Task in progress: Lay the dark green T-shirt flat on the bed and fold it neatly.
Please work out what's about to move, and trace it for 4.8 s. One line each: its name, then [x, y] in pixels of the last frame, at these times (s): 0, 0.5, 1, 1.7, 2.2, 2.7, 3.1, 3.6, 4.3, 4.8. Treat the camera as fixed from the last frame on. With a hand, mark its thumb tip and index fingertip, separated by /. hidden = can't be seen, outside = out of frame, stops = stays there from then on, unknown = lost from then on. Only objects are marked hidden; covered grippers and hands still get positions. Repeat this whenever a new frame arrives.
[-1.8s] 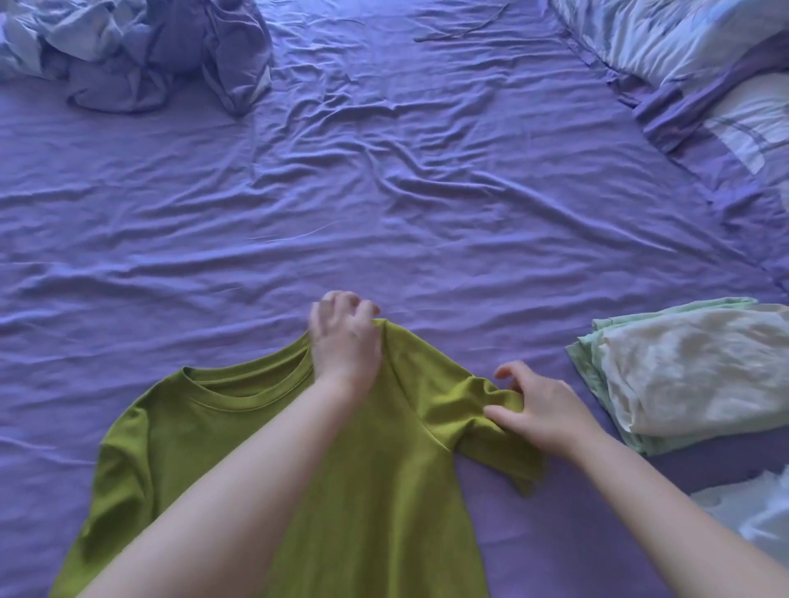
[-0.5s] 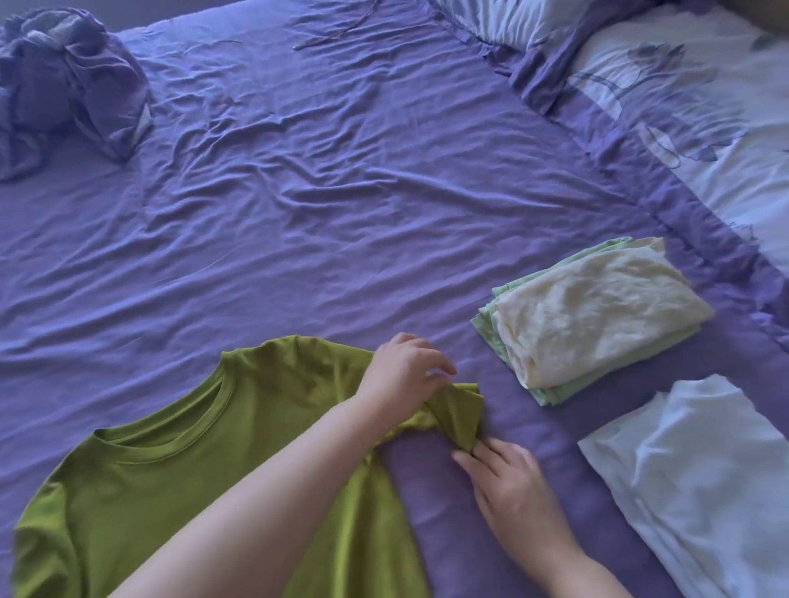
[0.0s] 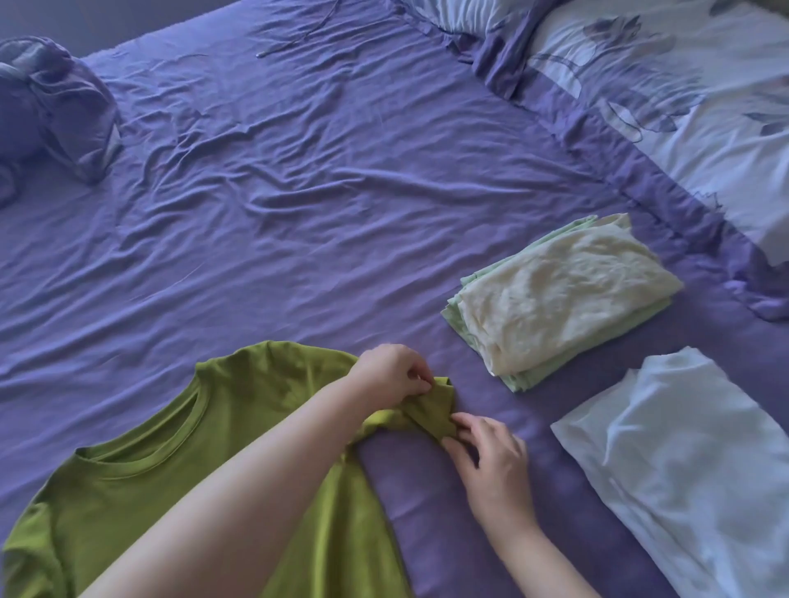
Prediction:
olive green T-shirt: [191, 493] [202, 489] [306, 491] [306, 485] [296, 484] [293, 476] [217, 453] [248, 576] outside outside
left hand: [429, 381]/[429, 378] [432, 393]/[437, 380] [441, 335]/[437, 331] [419, 369]/[421, 351] [393, 323]/[397, 320] [418, 317]/[425, 312] [396, 310]/[400, 303] [224, 465]/[229, 428] [25, 591]/[19, 595] outside
right hand: [445, 443]/[450, 422] [446, 454]/[448, 436] [475, 409]/[475, 399] [454, 420]/[471, 382] [446, 402]/[457, 387] [458, 386]/[465, 366] [436, 412]/[430, 382] [330, 481]/[324, 437] [18, 559]/outside outside

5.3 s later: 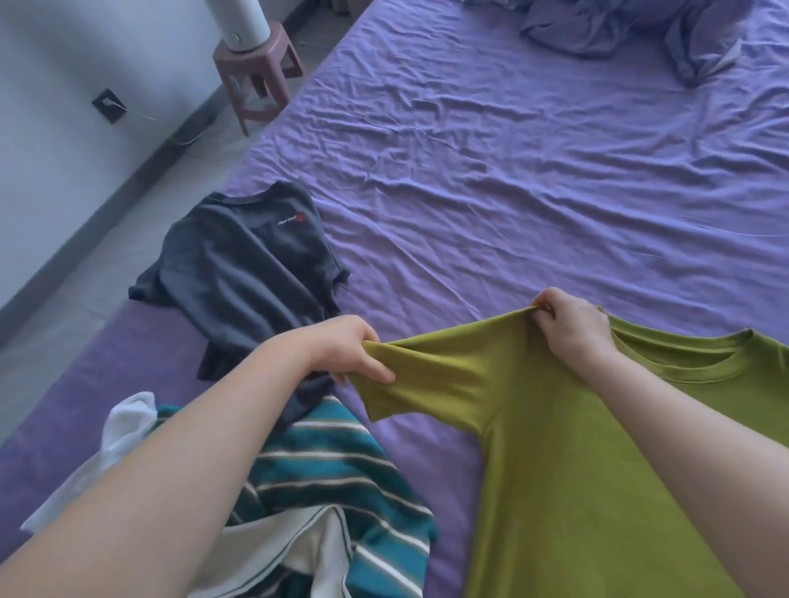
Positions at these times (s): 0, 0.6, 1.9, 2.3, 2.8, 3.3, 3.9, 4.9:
olive green T-shirt: [616, 499] [605, 509] [640, 504] [686, 591] outside outside outside outside
left hand: [396, 380]/[376, 371] [405, 344]/[399, 349] [461, 419]/[462, 373] [510, 471]/[499, 412] outside outside outside outside
right hand: [536, 306]/[533, 302] [488, 355]/[481, 336] [502, 408]/[519, 367] [570, 519]/[580, 458] outside outside outside outside

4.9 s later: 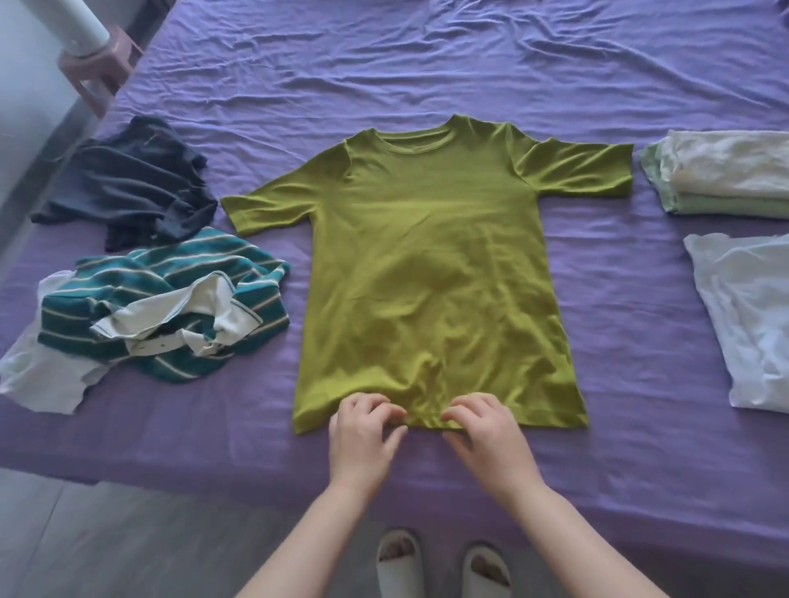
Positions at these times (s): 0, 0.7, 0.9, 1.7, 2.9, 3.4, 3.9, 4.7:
olive green T-shirt: [432, 271] [421, 274] [417, 273] [421, 277] [419, 233] [430, 199] [423, 228] [414, 221]
left hand: [406, 426]/[403, 410] [319, 431]/[333, 418] [285, 443]/[298, 440] [462, 330]/[459, 281] [552, 198]/[537, 171] [472, 128]/[491, 142] [476, 175]/[474, 144] [392, 188]/[384, 162]
right hand: [447, 445]/[445, 423] [397, 455]/[387, 426] [379, 420]/[376, 416] [473, 326]/[471, 279] [582, 161]/[594, 147] [497, 105]/[490, 116] [496, 173]/[492, 152] [427, 177]/[433, 146]

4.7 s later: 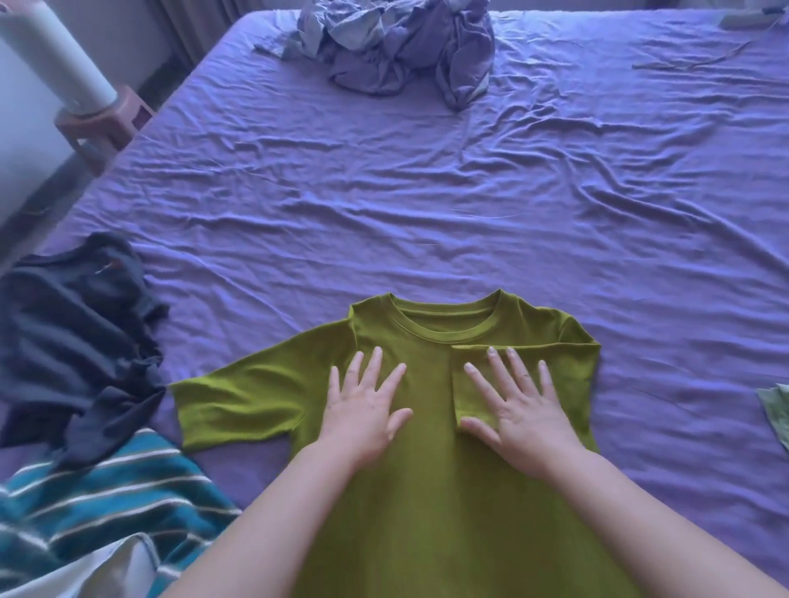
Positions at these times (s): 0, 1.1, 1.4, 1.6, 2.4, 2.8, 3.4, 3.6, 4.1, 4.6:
olive green T-shirt: [438, 475] [408, 473] [418, 478] [427, 482] [446, 561] [451, 594] outside [452, 584] [443, 477] [446, 430]
left hand: [409, 403]/[401, 356] [289, 324]/[316, 379] [341, 376]/[354, 350] [362, 411]/[360, 368] outside/[439, 593] outside outside outside [335, 460]/[342, 448] [322, 341]/[354, 307]
right hand: [462, 415]/[471, 356] [272, 409]/[308, 349] [388, 383]/[402, 337] [401, 389]/[394, 335] outside outside outside outside [533, 455]/[535, 450] [547, 323]/[558, 329]

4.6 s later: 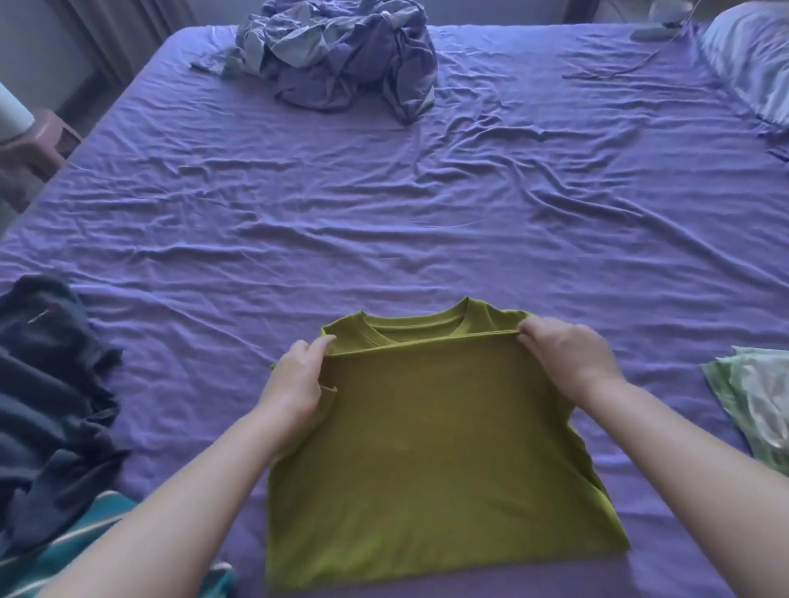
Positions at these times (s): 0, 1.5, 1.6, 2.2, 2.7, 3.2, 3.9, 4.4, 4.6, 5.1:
olive green T-shirt: [434, 444] [433, 415] [430, 419] [424, 424] [399, 432] [375, 434] [330, 443] [341, 433] [348, 441] [704, 580]
left hand: [298, 370]/[327, 331] [463, 413]/[449, 373] [498, 419]/[484, 373] [486, 370]/[499, 365] [502, 394]/[452, 350] [431, 486]/[427, 472] [285, 494]/[270, 484] [315, 394]/[305, 412] [319, 403]/[321, 401] [568, 490]/[574, 472]
right hand: [517, 327]/[528, 332] [513, 378]/[518, 339] [530, 392]/[542, 349] [507, 393]/[511, 335] [498, 346]/[455, 338] [421, 350]/[422, 328] [280, 351]/[268, 316] [391, 398]/[412, 382] [400, 399]/[401, 391] [744, 506]/[734, 481]

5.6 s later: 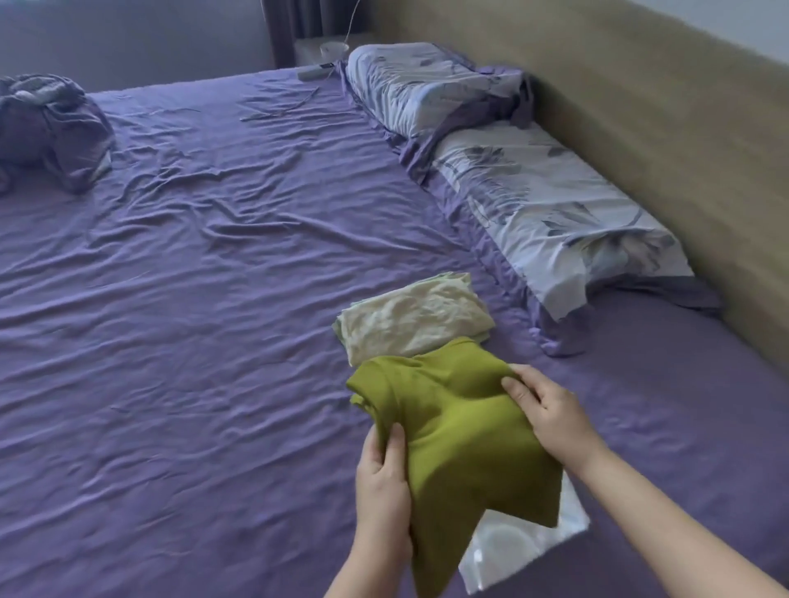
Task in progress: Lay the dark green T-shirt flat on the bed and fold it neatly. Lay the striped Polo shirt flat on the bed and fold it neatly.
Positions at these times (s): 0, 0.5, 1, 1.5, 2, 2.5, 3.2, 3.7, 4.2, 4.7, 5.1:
olive green T-shirt: [456, 444] [482, 479] [489, 465] [446, 399] stops
left hand: [400, 424]/[408, 413] [463, 481]/[424, 457] [447, 553]/[424, 539] outside outside outside outside outside unknown
right hand: [502, 378]/[492, 373] [540, 459]/[537, 423] [504, 523]/[501, 499] outside outside outside outside outside unknown

